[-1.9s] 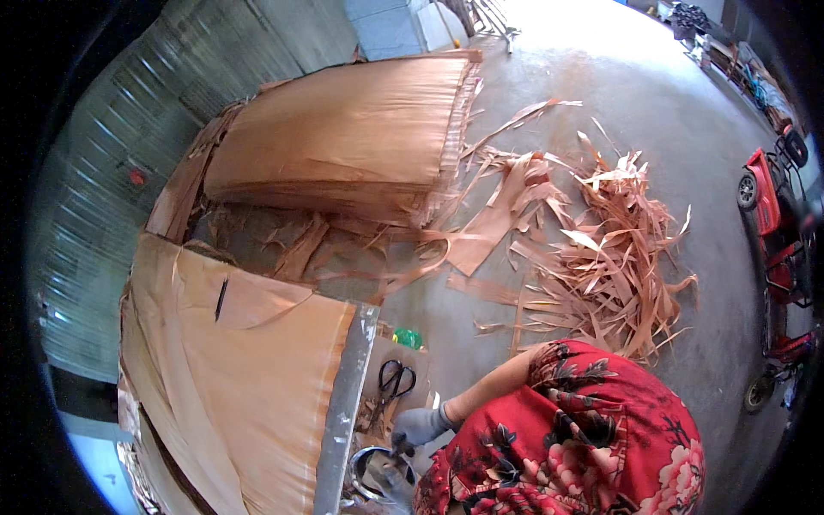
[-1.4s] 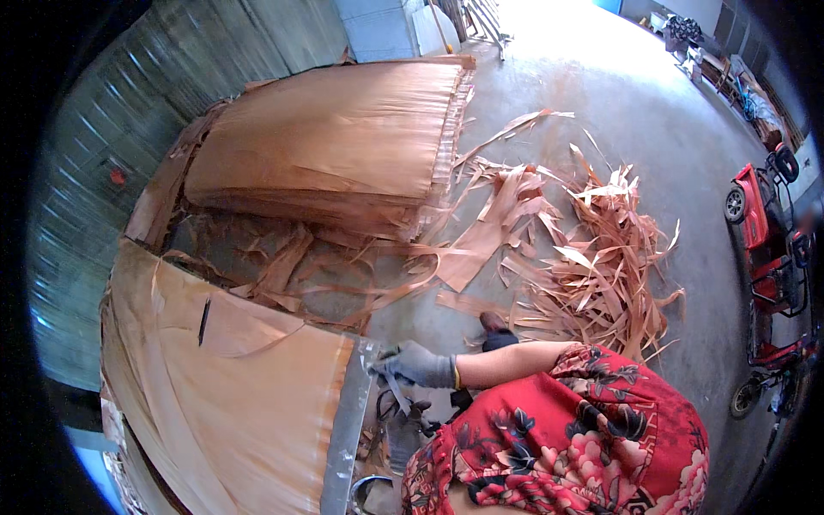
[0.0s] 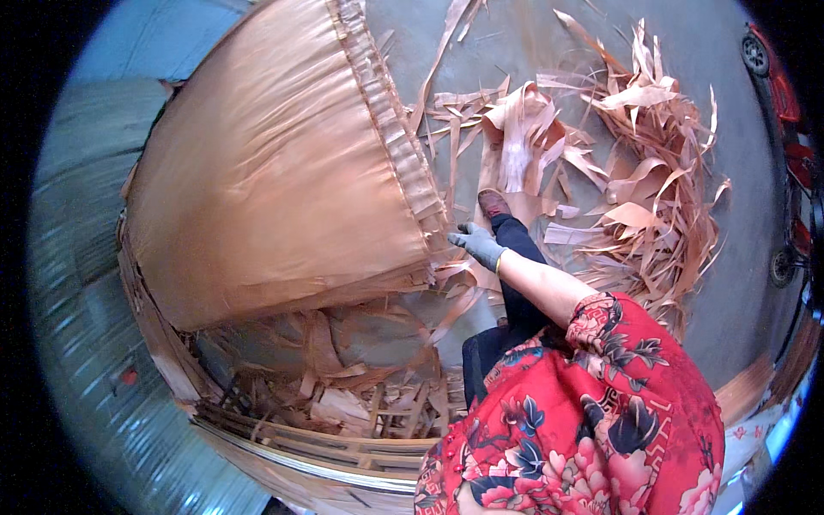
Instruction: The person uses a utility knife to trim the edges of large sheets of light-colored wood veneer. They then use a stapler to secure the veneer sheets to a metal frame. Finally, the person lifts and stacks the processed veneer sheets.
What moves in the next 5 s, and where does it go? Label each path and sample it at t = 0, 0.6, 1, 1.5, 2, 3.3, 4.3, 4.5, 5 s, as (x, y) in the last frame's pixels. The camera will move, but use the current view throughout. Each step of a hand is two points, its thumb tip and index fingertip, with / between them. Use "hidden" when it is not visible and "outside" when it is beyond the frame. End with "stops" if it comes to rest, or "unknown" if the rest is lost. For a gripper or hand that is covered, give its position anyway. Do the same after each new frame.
white paper tape strip: hidden (388, 399) (382, 382) (369, 366) (365, 353) (319, 324) (351, 449) (368, 453) (385, 484)
bunch of large wood veneer sheets: (277, 174) (277, 174) (284, 180) (265, 168) (257, 158) (272, 173) stops
left hand: (460, 389)/(466, 391) (414, 355)/(417, 364) (395, 357)/(396, 367) (375, 361)/(374, 371) (373, 362)/(372, 372) (338, 321)/(353, 306) (357, 456)/(336, 461) (368, 462)/(348, 469) (380, 484)/(375, 497)
right hand: (445, 237)/(459, 226) (433, 197)/(455, 184) (427, 199)/(433, 193) (405, 210)/(407, 209) (402, 212)/(404, 201) (354, 299)/(340, 279) (353, 445)/(362, 439) (370, 448)/(373, 440) outside

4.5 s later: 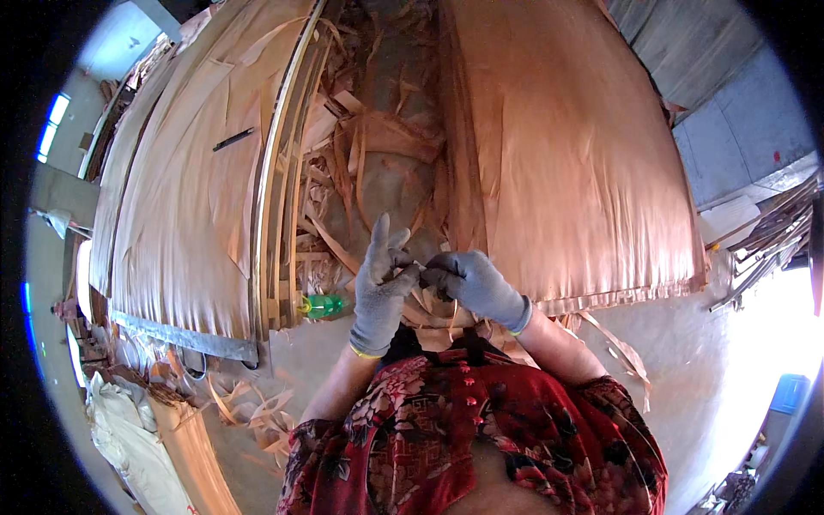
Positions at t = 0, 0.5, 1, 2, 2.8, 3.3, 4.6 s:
white paper tape strip: (421, 268) (323, 254) (257, 214) (244, 217) (266, 238) (266, 247) (269, 235)
left hand: (415, 270)/(380, 218) (312, 239)/(268, 211) (250, 224)/(238, 222) (236, 225)/(229, 249) (262, 274)/(229, 309) (258, 274)/(229, 308) (269, 257)/(250, 263)
right hand: (430, 274)/(428, 272) (281, 311)/(258, 252) (263, 233)/(249, 214) (248, 206)/(242, 207) (256, 224)/(267, 231) (259, 239)/(267, 241) (260, 228)/(273, 228)

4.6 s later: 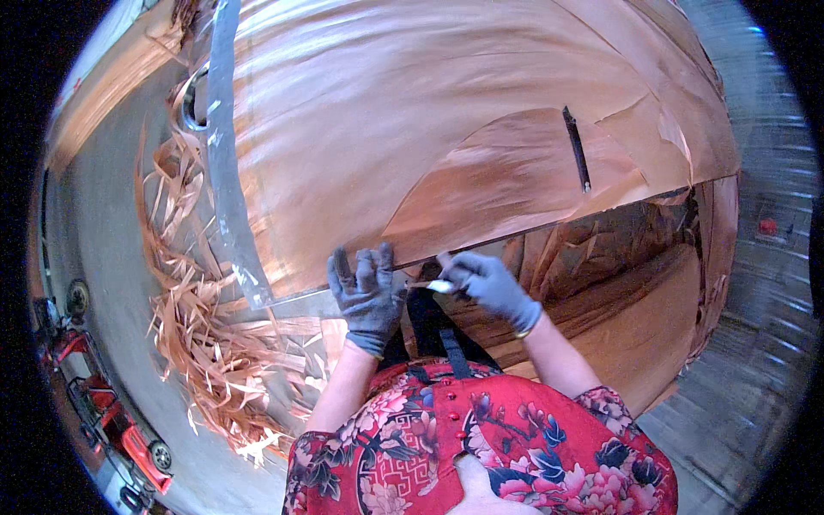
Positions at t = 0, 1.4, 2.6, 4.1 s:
white paper tape strip: (438, 285) (454, 212) (465, 233) (526, 256)
left hand: (403, 279)/(386, 246) (442, 200)/(448, 164) (444, 201)/(457, 171) (526, 277)/(532, 259)
right hand: (447, 269)/(447, 281) (460, 187)/(453, 187) (458, 205)/(454, 197) (530, 271)/(523, 266)

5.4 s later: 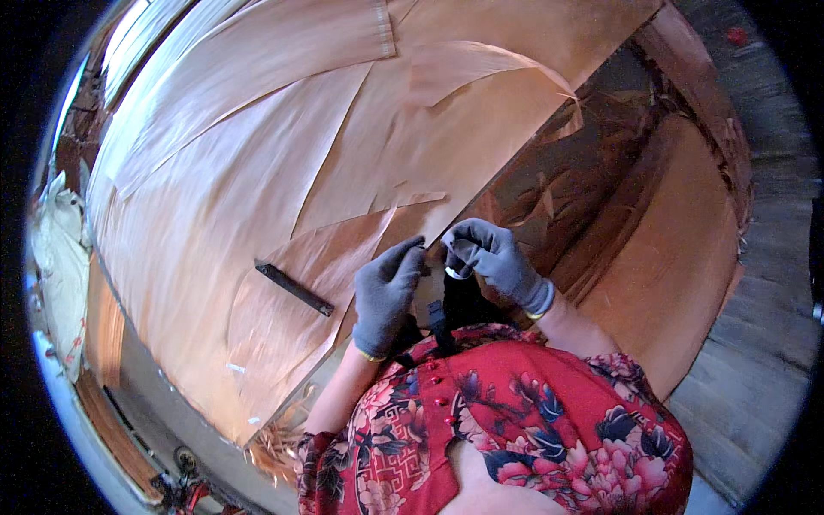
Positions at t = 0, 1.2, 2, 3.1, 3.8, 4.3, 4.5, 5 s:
white paper tape strip: (455, 261) (402, 221) (437, 298) (375, 285) (369, 301) (369, 290) (359, 290) (345, 325)
left hand: (419, 254)/(418, 241) (378, 197)/(355, 174) (389, 237)/(337, 205) (350, 331)/(312, 349) (347, 331)/(311, 346) (348, 331)/(315, 346) (345, 332)/(312, 345) (351, 331)/(316, 343)
right hand: (455, 243)/(447, 245) (418, 233)/(424, 246) (442, 302)/(440, 300) (379, 287)/(384, 294) (375, 302)/(382, 306) (360, 285)/(366, 296) (361, 291)/(369, 300) (344, 318)/(366, 304)

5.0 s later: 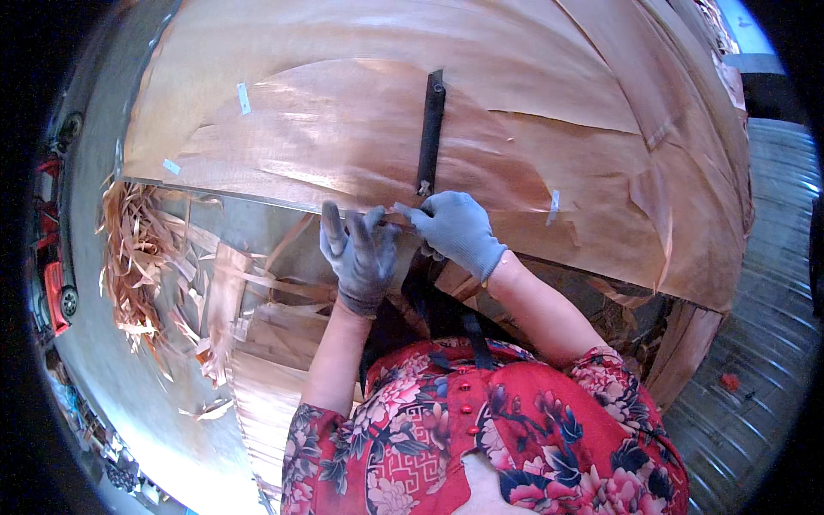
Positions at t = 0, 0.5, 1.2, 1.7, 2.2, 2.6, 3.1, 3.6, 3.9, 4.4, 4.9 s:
white paper tape strip: (397, 216) (433, 224) (505, 191) (501, 168) (491, 154) (556, 203) (554, 209) (594, 191) (641, 213) (683, 262) (674, 186)
left hand: (389, 226)/(363, 194) (424, 247)/(418, 209) (446, 164)/(437, 107) (459, 129)/(485, 99) (465, 141)/(496, 130) (457, 138)/(486, 133) (540, 157)/(575, 122) (519, 153)/(552, 132) (520, 153)/(551, 134) (576, 141)/(598, 101) (655, 167)/(670, 141)
right hand: (405, 210)/(428, 225) (434, 223)/(450, 238) (498, 120)/(480, 138) (501, 134)/(487, 151) (492, 149)/(483, 163) (559, 144)/(553, 164) (561, 127)/(564, 153) (579, 160)/(582, 170) (655, 182)/(640, 188) (694, 244)/(686, 245) (677, 145)/(670, 160)

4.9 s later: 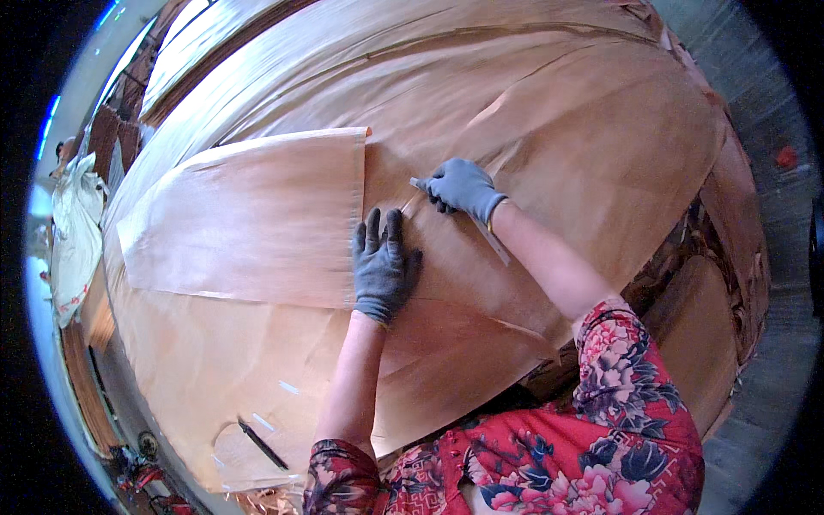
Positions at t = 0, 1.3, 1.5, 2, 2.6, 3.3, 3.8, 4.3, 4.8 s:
white paper tape strip: (470, 219) (551, 112) (546, 110) (530, 96) (579, 68) (574, 69) (569, 105) (577, 144) (508, 253)
left hand: (416, 253)/(395, 211) (494, 117)/(471, 64) (505, 106)/(492, 59) (520, 103)/(517, 88) (528, 78)/(522, 39) (563, 73)/(568, 62) (532, 138)/(541, 107) (427, 328)/(383, 326) (358, 391)/(319, 411)
right hand: (417, 184)/(438, 197) (520, 83)/(525, 95) (510, 84)/(521, 94) (536, 101)/(535, 108) (561, 53)/(571, 67) (582, 72)/(581, 75) (573, 108)/(573, 118) (582, 151)/(581, 162) (519, 255)/(526, 267)

